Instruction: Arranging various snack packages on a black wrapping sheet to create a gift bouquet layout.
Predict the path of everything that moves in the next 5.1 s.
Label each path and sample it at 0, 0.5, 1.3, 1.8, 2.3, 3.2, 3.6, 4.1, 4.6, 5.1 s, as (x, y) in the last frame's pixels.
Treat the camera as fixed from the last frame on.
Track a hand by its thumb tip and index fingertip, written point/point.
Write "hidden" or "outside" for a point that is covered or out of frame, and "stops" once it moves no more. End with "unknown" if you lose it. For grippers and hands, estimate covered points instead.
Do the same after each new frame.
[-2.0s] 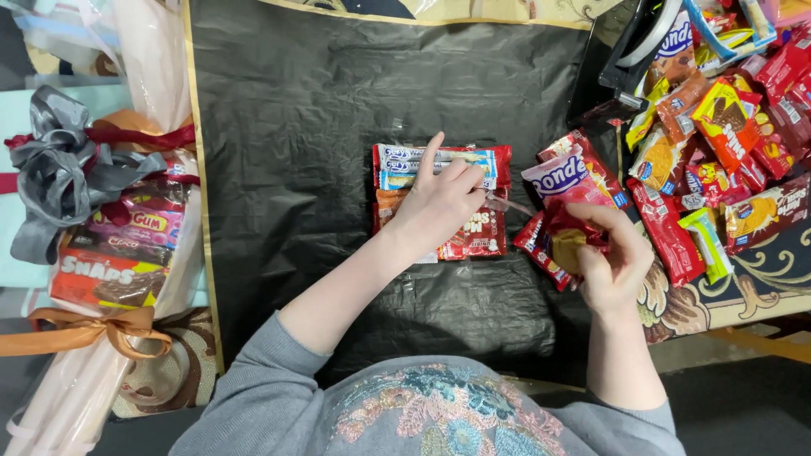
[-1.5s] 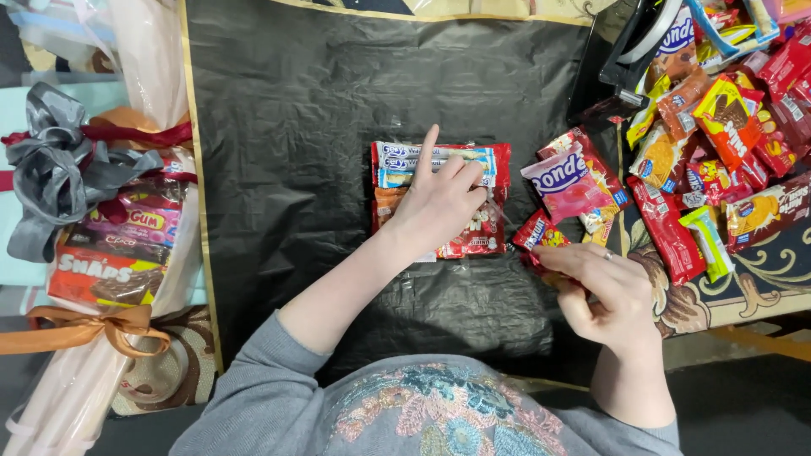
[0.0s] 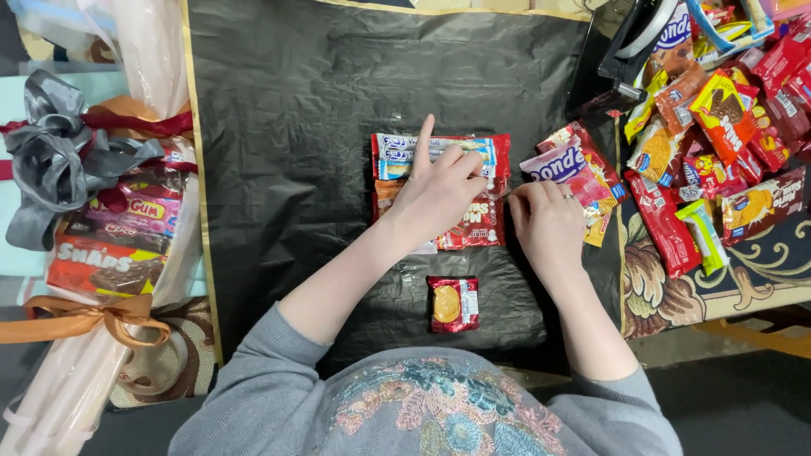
dark red round-biscuit packet: (454, 304) (454, 304) (454, 304) (454, 304) (454, 304) (454, 304) (454, 304) (454, 304) (454, 301) (495, 249)
red Biskuat packet: (520, 228) (520, 228) (520, 228) (545, 237) (494, 223) (447, 215) stops
orange-brown Ronde packet: (390, 203) (390, 203) (390, 203) (390, 203) (390, 203) (403, 221) (401, 218) (401, 217) (411, 216) (411, 216)
strip of clear tape: (498, 194) (496, 198) (472, 228) hidden hidden hidden hidden hidden hidden hidden
left hand: (474, 179)/(473, 186) (475, 178)/(472, 185) (477, 176)/(474, 185) (474, 174)/(482, 183) (431, 171)/(446, 176) (407, 241)/(414, 208) (400, 236)/(405, 202) stops
right hand: (514, 198)/(519, 195) (503, 208)/(507, 206) (479, 245)/(476, 238) (545, 253)/(566, 233) (496, 235)/(518, 216) (454, 225)/(475, 216) (462, 231)/(476, 211) (444, 246)/(457, 202) (473, 299)/(475, 276) (504, 269)/(512, 237)

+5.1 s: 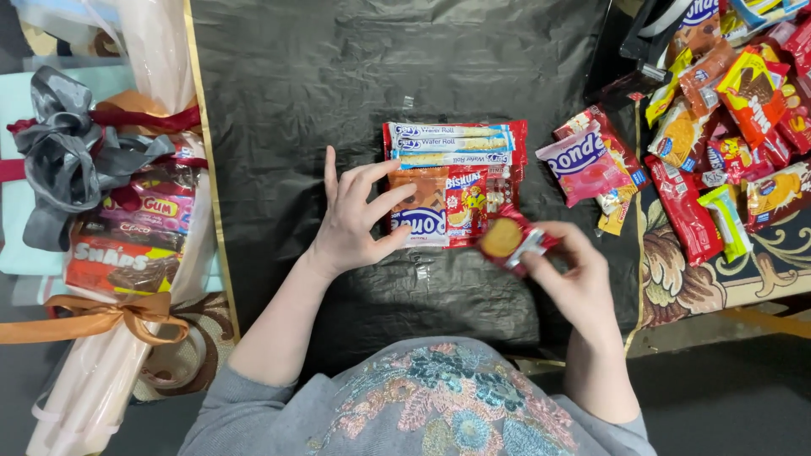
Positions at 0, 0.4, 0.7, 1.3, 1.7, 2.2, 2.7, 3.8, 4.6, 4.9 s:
dark red round-biscuit packet: (512, 241) (545, 209) (546, 211) (558, 209) stops
red Biskuat packet: (466, 204) (466, 204) (466, 204) (465, 206) (480, 210) (515, 213) (505, 206) (515, 278) (528, 286) (594, 250)
left hand: (409, 225)/(413, 191) (410, 226)/(413, 190) (410, 226)/(414, 190) (448, 212)/(450, 155) (450, 208)/(452, 150) (451, 209)/(452, 151) (450, 210)/(452, 150) (458, 214)/(454, 150) (489, 277)/(492, 259) (474, 264)/(479, 255)
right hand: (521, 260)/(529, 228) (550, 218)/(552, 203) (532, 238)/(554, 209) (462, 242)/(485, 201) (489, 247)/(507, 208) (517, 247)/(541, 213) (504, 237)/(514, 199) (517, 273)/(510, 263) (529, 262)/(518, 261) (593, 218)/(591, 207)

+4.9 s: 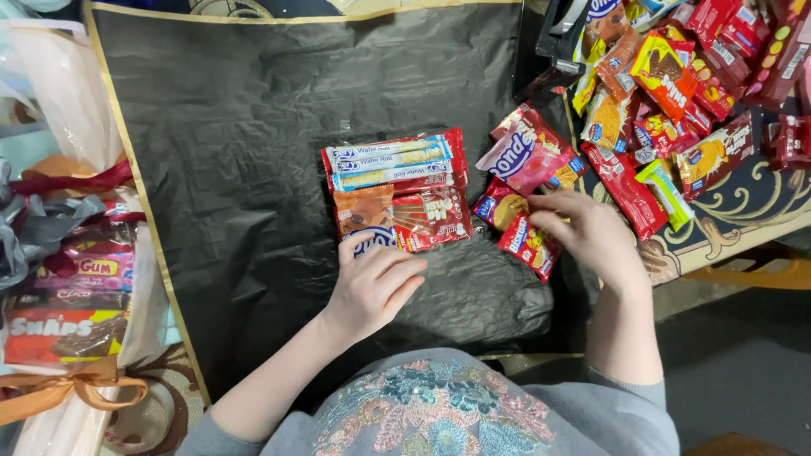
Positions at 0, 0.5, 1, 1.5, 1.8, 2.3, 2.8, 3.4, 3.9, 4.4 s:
red Biskuat packet: (660, 132) (656, 127) (590, 157) (440, 214) (440, 215) (434, 216) (435, 214) (438, 214) (436, 218) (435, 211)
left hand: (424, 276)/(428, 267) (422, 268)/(420, 267) (413, 234)/(412, 240) (412, 235)/(402, 226) (413, 235)/(403, 224) (415, 234)/(404, 223) (418, 239)/(404, 223) (421, 242)/(405, 225) (420, 241)/(405, 225) (415, 236)/(409, 225)
right hand: (534, 213)/(531, 202) (644, 139)/(649, 115) (619, 132)/(638, 136) (448, 194)/(467, 189) (447, 197)/(468, 194) (439, 221)/(437, 196) (435, 254)/(437, 246) (431, 258)/(431, 257) (449, 229)/(440, 192) (560, 190)/(563, 169)

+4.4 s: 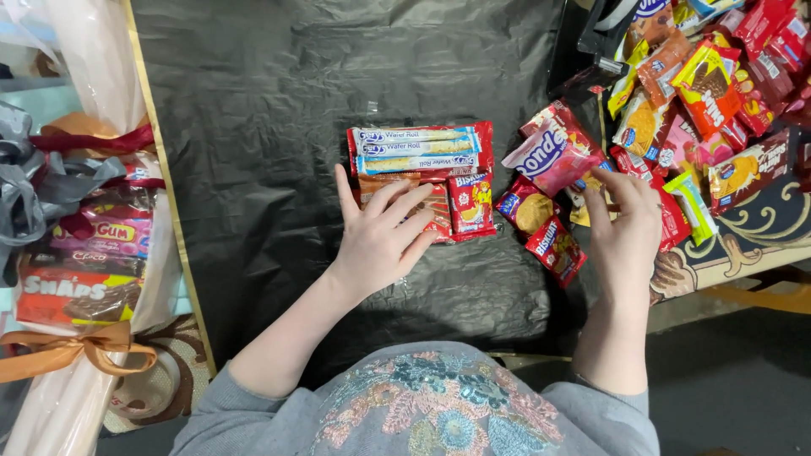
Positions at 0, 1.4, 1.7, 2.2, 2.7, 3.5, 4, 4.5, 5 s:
dark red round-biscuit packet: (527, 208) (526, 207) (504, 233) (440, 265) (454, 238) (456, 254) (472, 203) stops
left hand: (438, 226)/(432, 214) (394, 229)/(385, 187) (417, 229)/(414, 208) (431, 234)/(436, 243) (418, 239)/(413, 254) (445, 267)/(433, 209) (448, 235)/(438, 200) (455, 233)/(451, 183) (453, 235)/(451, 182)
right hand: (590, 192)/(596, 170) (526, 214)/(547, 193) (507, 242)/(529, 211) (468, 268)/(474, 244) (488, 246)/(493, 234) (475, 265)/(484, 246) (493, 212)/(500, 196) (486, 213)/(497, 190) (479, 233)/(496, 187)

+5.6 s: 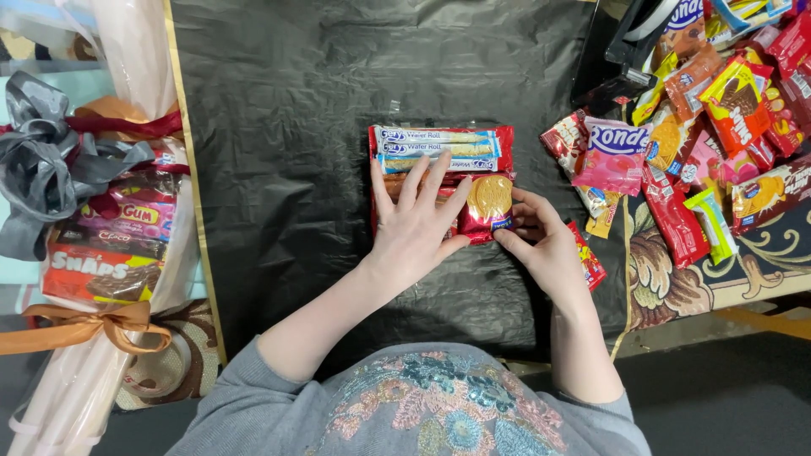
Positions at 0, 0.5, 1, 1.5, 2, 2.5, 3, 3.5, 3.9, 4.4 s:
orange-brown Ronde packet: (400, 194) (400, 194) (400, 194) (390, 215) (394, 214) (414, 215) (424, 212) (430, 212) stops
left hand: (466, 236)/(469, 183) (408, 211)/(407, 166) (394, 271)/(398, 209) (403, 250)/(410, 218) (401, 217)/(379, 209) (418, 221)/(403, 213) (426, 219)/(400, 196) (443, 224)/(444, 184) (442, 241)/(440, 192) (441, 239)/(444, 192)
right hand: (491, 235)/(511, 190) (499, 234)/(520, 194) (519, 214)/(524, 187) (505, 219)/(519, 189) (504, 217)/(518, 189) (504, 218)/(519, 190) (503, 218)/(519, 188) (502, 218)/(517, 187) (500, 216)/(522, 181) (487, 222)/(504, 182)

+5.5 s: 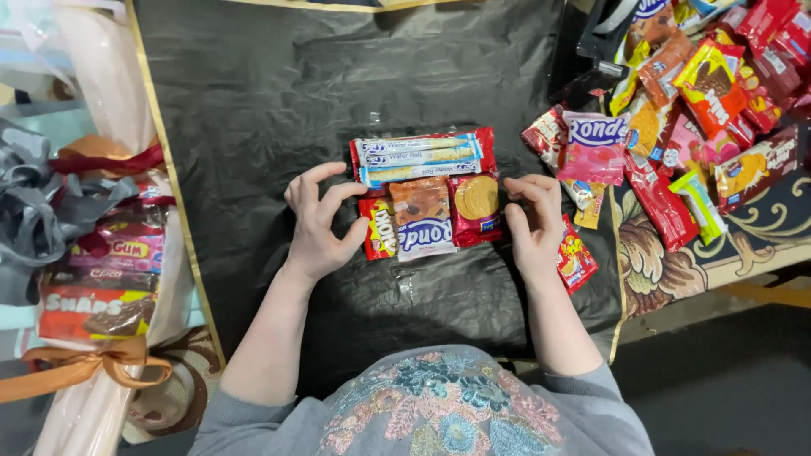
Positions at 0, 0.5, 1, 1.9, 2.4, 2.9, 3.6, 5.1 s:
pink Ronde packet: (593, 147) (571, 153) (562, 160) stops
lime green candy packet: hidden hidden hidden (687, 32) (402, 244) (373, 227) (380, 224) (383, 219)
left hand: (367, 221)/(364, 194) (363, 216)/(362, 190) (356, 211)/(360, 190) (341, 197)/(353, 192) (401, 249)/(388, 222) (374, 221)/(364, 201) (382, 235)/(360, 198) (421, 250)/(412, 206)
right hand: (508, 204)/(508, 181) (588, 159)/(610, 139) (649, 126)/(656, 111) (700, 58)/(700, 38) (424, 271)/(424, 261) (389, 260)/(383, 253) (443, 241)/(447, 212) (460, 230)/(465, 185)

